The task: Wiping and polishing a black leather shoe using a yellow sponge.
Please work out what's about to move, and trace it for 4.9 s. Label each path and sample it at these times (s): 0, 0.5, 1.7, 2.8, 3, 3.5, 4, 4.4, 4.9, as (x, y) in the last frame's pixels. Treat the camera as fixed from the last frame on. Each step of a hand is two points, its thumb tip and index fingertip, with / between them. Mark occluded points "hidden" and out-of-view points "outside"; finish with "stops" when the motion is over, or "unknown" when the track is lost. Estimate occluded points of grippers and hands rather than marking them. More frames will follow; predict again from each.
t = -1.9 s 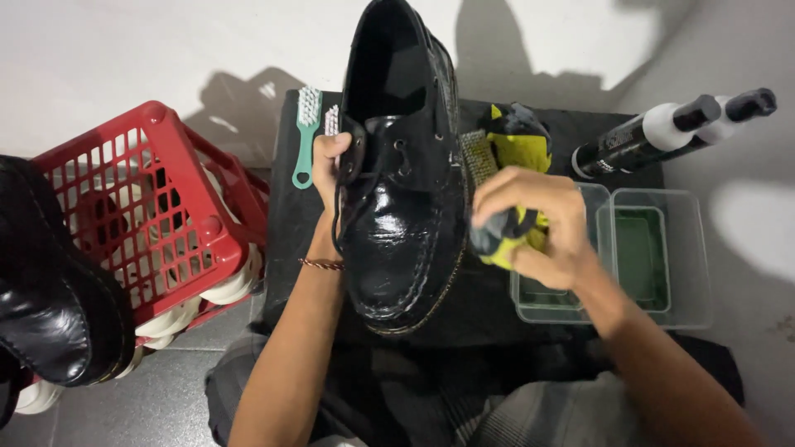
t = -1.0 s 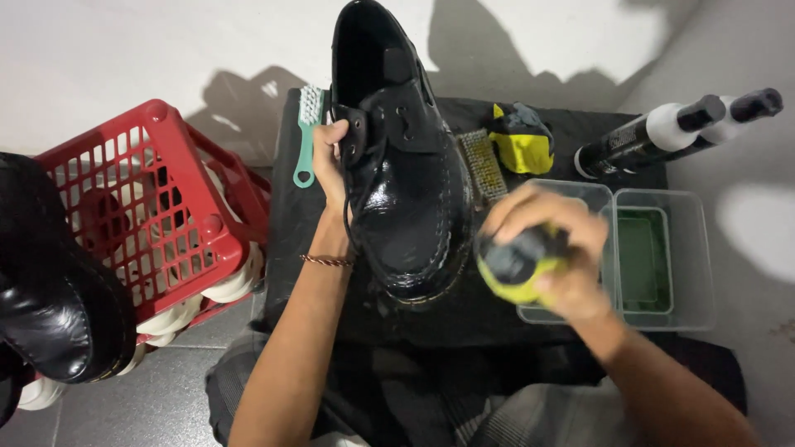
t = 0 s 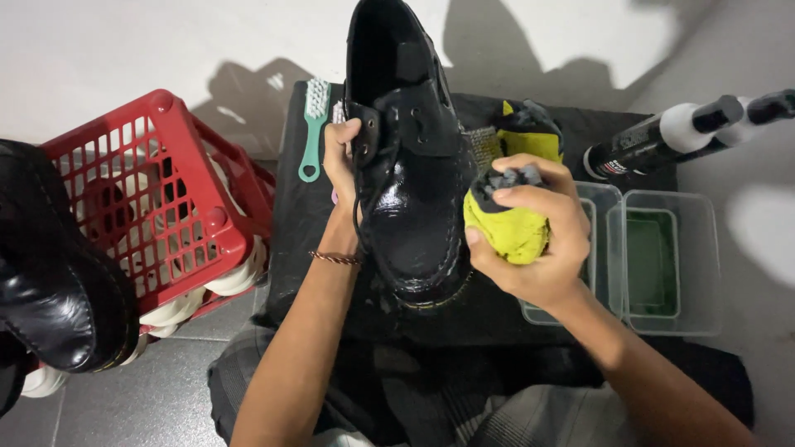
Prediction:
black leather shoe: (407, 155) (411, 155) (419, 155) (423, 158) (423, 157) (428, 157) (435, 154) (434, 157) (443, 162)
yellow and grey sponge cloth: (507, 217) (529, 182) (542, 168) (519, 193) (500, 223) (562, 178) (473, 251) (526, 195) (447, 282)
left hand: (359, 124)/(373, 124) (356, 123)/(375, 123) (368, 127)/(389, 122) (378, 128)/(400, 128) (381, 128)/(400, 133) (386, 123)/(393, 141) (400, 131)/(406, 124) (396, 126)/(398, 129) (424, 139)/(406, 106)
right hand: (469, 226)/(502, 198) (504, 179)/(539, 149) (518, 157)/(540, 143) (485, 186)/(501, 171) (466, 217)/(469, 211) (515, 159)/(543, 161) (420, 313)/(443, 254) (478, 183)/(504, 181) (418, 299)/(407, 314)

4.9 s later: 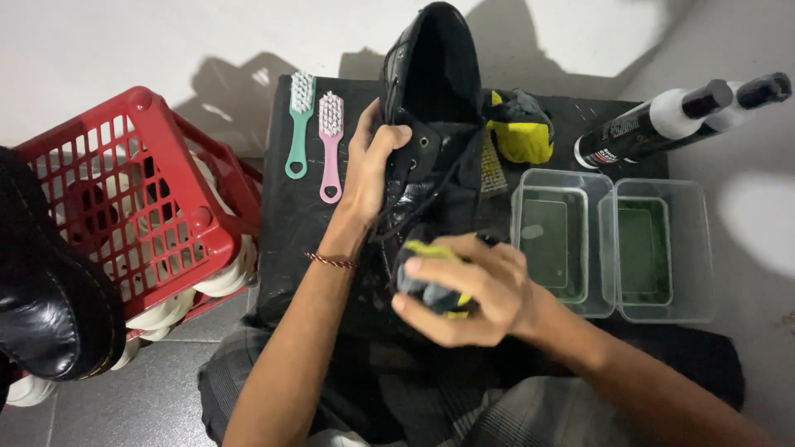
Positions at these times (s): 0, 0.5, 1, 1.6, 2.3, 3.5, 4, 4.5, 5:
black leather shoe: (432, 155) (424, 157) (417, 162) (422, 168) (384, 138) (421, 167) (437, 205) (456, 204) (450, 211)
yellow and grey sponge cloth: (437, 278) (573, 113) (531, 145) (530, 125) (458, 365) (580, 85) (456, 122) (504, 62) (443, 157)
left hand: (412, 131)/(394, 99) (381, 114)/(411, 136) (375, 137)/(409, 137) (370, 136)/(393, 149) (331, 99)/(348, 107) (409, 134)/(392, 109) (433, 158)/(416, 172) (448, 171)/(413, 161) (412, 161)/(394, 178)
right hand: (409, 297)/(397, 312) (551, 112)/(639, 38) (499, 150)/(516, 109) (506, 125)/(520, 89) (415, 388)/(429, 350) (545, 106)/(623, 49) (439, 147)/(418, 104) (489, 68)/(485, 29) (418, 177)/(405, 126)

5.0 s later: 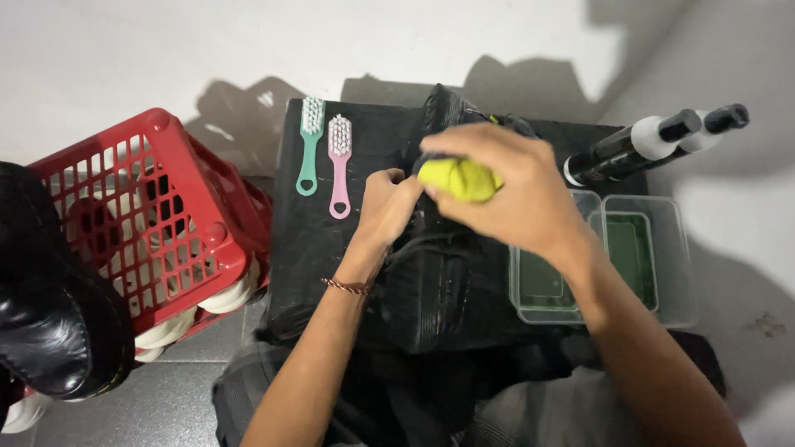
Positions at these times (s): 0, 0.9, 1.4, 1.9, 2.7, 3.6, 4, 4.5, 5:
black leather shoe: (457, 226) (437, 203) (433, 200) (377, 165) (372, 166) (410, 147) (459, 186) (444, 193) (469, 211)
yellow and grey sponge cloth: (458, 176) (481, 350) (461, 342) (462, 292) (476, 304) (543, 179) (528, 153) (527, 221) (538, 142)
left hand: (422, 180)/(405, 195) (426, 142)/(422, 166) (414, 138)/(411, 164) (355, 135)/(357, 123) (347, 139)/(368, 125) (380, 130)/(400, 130) (458, 190)/(448, 160) (446, 164)/(417, 169) (467, 182)/(437, 182)
right hand: (434, 194)/(426, 149) (464, 385)/(426, 347) (435, 349)/(430, 320) (446, 303)/(433, 270) (462, 336)/(466, 273) (541, 152)/(538, 132) (524, 133)/(529, 110) (502, 218)/(498, 204) (525, 125)/(526, 108)

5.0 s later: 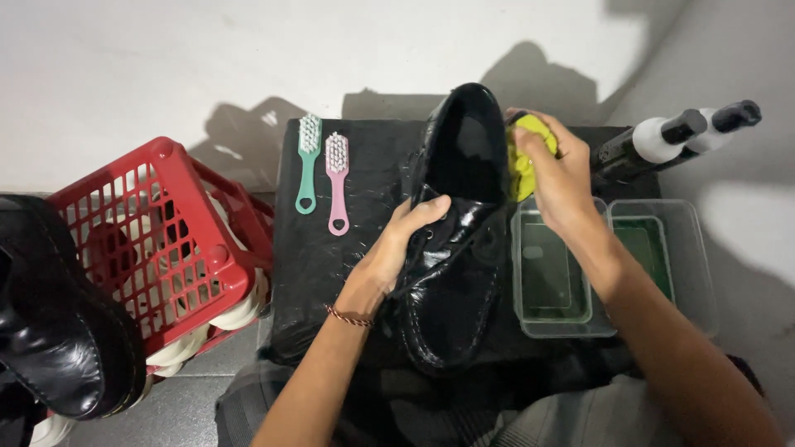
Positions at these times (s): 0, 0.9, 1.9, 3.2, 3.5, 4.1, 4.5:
black leather shoe: (456, 227) (435, 214) (431, 217) (411, 195) (409, 197) (397, 193) (401, 190)
yellow and grey sponge cloth: (527, 153) (512, 200) (524, 183) (505, 327) (531, 251) (508, 234) (531, 308)
left hand: (447, 201)/(426, 198) (426, 171)/(443, 193) (419, 182)/(436, 198) (377, 158)/(400, 171) (374, 161)/(408, 164) (358, 153)/(392, 156) (363, 152)/(399, 156)
right hand: (512, 137)/(513, 119) (488, 185)/(488, 170) (520, 158)/(512, 172) (481, 336)/(491, 337) (529, 266)/(501, 234) (485, 248)/(484, 201) (537, 348)/(493, 311)

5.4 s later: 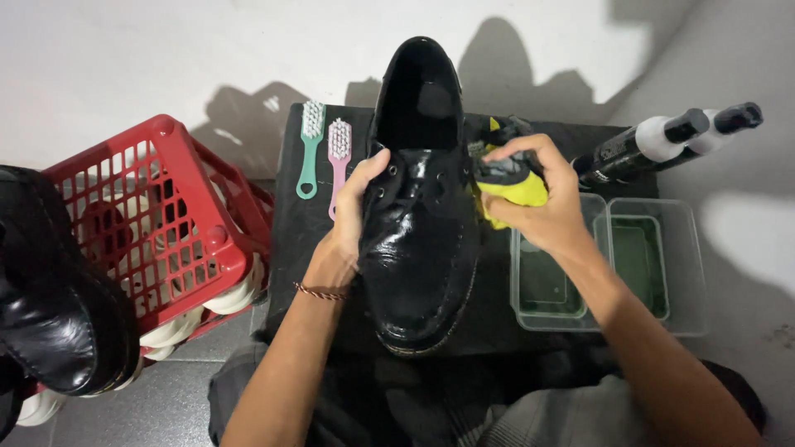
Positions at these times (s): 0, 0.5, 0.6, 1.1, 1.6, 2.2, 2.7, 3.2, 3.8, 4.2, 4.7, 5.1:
black leather shoe: (419, 196) (408, 185) (407, 184) (409, 178) (418, 178) (419, 177) (416, 173) (413, 172) (430, 181) stops
yellow and grey sponge cloth: (511, 190) (517, 235) (515, 243) (497, 286) (503, 306) (486, 292) (546, 225) (495, 290) (483, 297) (536, 252) (468, 316) (506, 281)
left hand: (395, 152)/(416, 165) (375, 141)/(407, 151) (373, 138)/(403, 146) (383, 139)/(413, 148) (391, 139)/(423, 150) (394, 141)/(422, 157) (385, 136)/(414, 145) (380, 129)/(402, 146) (406, 145)/(429, 160) (401, 143)/(426, 157) (411, 146)/(437, 165) (409, 142)/(429, 163)
right hand: (482, 203)/(498, 155) (499, 250)/(498, 207) (499, 259)/(495, 215) (475, 306)/(477, 269) (484, 325)/(480, 273) (468, 315)/(461, 271) (530, 229)/(540, 191) (478, 317)/(471, 281) (469, 316)/(459, 276) (526, 261)/(520, 224) (453, 335)/(444, 304) (503, 304)/(484, 276)

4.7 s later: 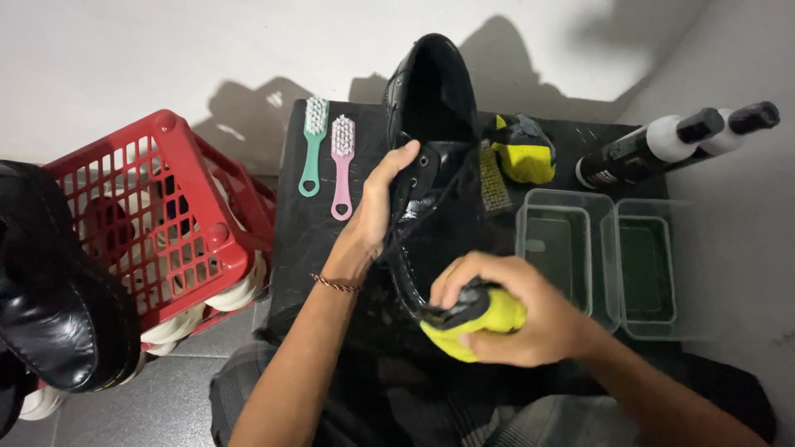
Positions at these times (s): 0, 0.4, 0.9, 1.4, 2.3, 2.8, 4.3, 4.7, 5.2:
black leather shoe: (435, 180) (434, 179) (435, 187) (435, 182) (450, 186) (433, 204) (452, 218) (454, 219) (459, 215)
yellow and grey sponge cloth: (472, 320) (511, 284) (476, 312) (563, 186) (498, 260) (563, 198) (465, 233) (458, 238) (458, 305)
left hand: (414, 143)/(440, 163) (412, 140)/(433, 161) (422, 148)/(435, 179) (415, 144)/(442, 157) (428, 187)/(429, 144) (417, 155)/(423, 156) (443, 163)/(408, 176) (456, 175)/(422, 187) (454, 170)/(420, 199)
right hand: (456, 339)/(447, 308) (507, 308)/(488, 279) (466, 330)/(446, 307) (548, 181)/(563, 150) (478, 248)/(475, 217) (547, 195)/(554, 163) (449, 209)/(445, 188) (422, 264)/(431, 209) (458, 308)/(464, 315)

